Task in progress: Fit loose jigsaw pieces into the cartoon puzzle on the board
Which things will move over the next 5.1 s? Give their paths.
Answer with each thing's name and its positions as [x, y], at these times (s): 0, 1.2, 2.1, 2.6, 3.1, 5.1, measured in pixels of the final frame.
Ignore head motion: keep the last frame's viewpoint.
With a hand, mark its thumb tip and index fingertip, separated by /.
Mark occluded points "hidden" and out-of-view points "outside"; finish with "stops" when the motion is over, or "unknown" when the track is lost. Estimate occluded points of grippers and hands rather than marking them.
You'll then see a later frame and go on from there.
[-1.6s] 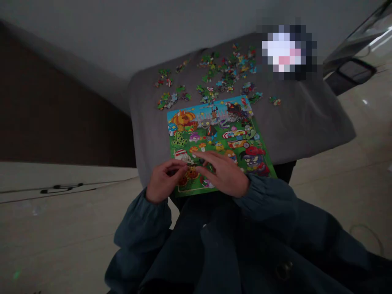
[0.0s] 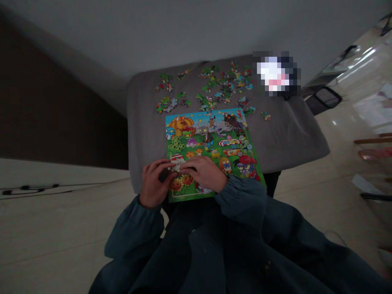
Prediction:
red and white jigsaw piece: [169, 86] [169, 86] [169, 86] [169, 86] [169, 86] [176, 157]
left hand: [175, 174]/[175, 167] [152, 137]/[154, 134] [157, 108]/[155, 101] [161, 111]/[158, 104] [161, 111]/[157, 104] [173, 154]/[172, 153]
right hand: [181, 172]/[178, 173] [248, 155]/[244, 143] [268, 148]/[263, 146] stops

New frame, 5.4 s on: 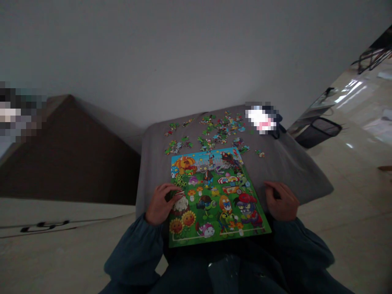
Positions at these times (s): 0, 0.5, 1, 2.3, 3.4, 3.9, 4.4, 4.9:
green jigsaw piece: hidden hidden hidden [207, 126] [215, 203] [217, 213] [205, 225] [206, 224]
left hand: [182, 194]/[181, 191] [185, 214]/[183, 195] [185, 216]/[183, 197] [181, 208]/[181, 193] [184, 209]/[185, 198] [197, 224]/[195, 219] [199, 227]/[198, 223] [200, 232]/[203, 226]
right hand: [270, 186]/[264, 183] [269, 186]/[264, 183] [261, 170]/[254, 168] [206, 128]/[206, 127] [229, 206]/[214, 207] [224, 228]/[214, 216] [218, 239]/[210, 226] [217, 238]/[209, 228]

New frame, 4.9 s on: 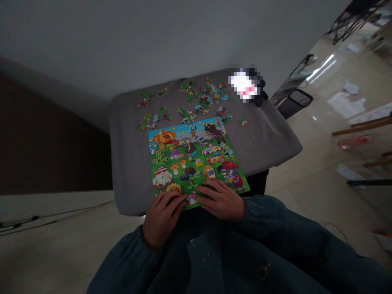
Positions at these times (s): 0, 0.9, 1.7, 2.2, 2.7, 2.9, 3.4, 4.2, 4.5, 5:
green patterned jigsaw piece: hidden hidden [179, 116] [228, 145] [229, 149] [226, 148] stops
left hand: [183, 203]/[186, 197] [139, 162]/[143, 159] [138, 162]/[144, 160] [146, 162]/[149, 161] [143, 160]/[144, 158] stops
right hand: [201, 205]/[192, 198] [198, 113]/[195, 110] [182, 124]/[180, 121] [232, 147]/[232, 144] [233, 152]/[230, 150] [230, 151]/[227, 149] [227, 153]/[225, 151] [231, 151]/[226, 149] [232, 169]/[229, 160] [233, 171]/[231, 163]

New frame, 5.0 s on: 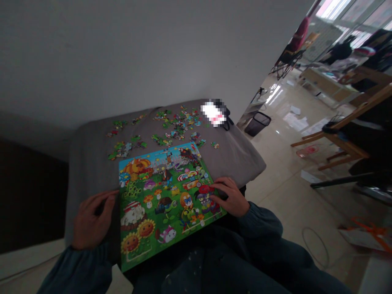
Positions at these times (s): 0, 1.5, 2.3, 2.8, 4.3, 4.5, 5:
green and orange jigsaw piece: [215, 145] [216, 146] [199, 174] [191, 185] hidden hidden hidden
right hand: [211, 196]/[209, 187] [216, 150]/[216, 142] [203, 176]/[201, 173] [195, 193]/[192, 186] [207, 172]/[200, 163] [204, 148]/[200, 140] [195, 146]/[191, 139]

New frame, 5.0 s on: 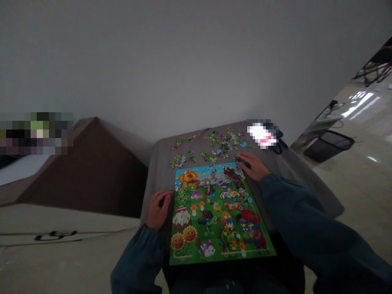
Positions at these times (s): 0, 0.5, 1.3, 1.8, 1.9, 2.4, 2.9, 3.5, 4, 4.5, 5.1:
dark purple jigsaw piece: hidden hidden hidden hidden hidden [242, 155] [243, 157] [239, 160] [239, 161] [238, 169] [239, 170]
right hand: [240, 164]/[236, 157] [242, 162]/[237, 157] [243, 161]/[240, 152] [244, 160]/[240, 153] [241, 160]/[236, 154] [241, 157]/[238, 155] [243, 157]/[239, 156] [241, 159]/[236, 158] [241, 160]/[237, 159] [242, 170]/[240, 169] [244, 170]/[240, 169]

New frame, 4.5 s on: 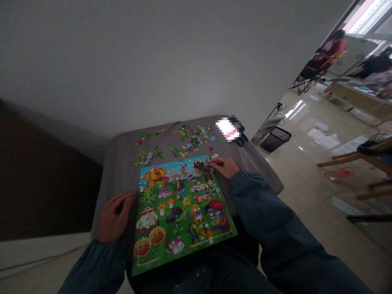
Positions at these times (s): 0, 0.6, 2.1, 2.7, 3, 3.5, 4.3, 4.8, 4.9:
dark purple jigsaw piece: [208, 164] [208, 164] [205, 170] [200, 172] stops
right hand: [210, 165]/[209, 164] [212, 164]/[209, 164] [207, 174]/[207, 168] [203, 178]/[197, 170] stops

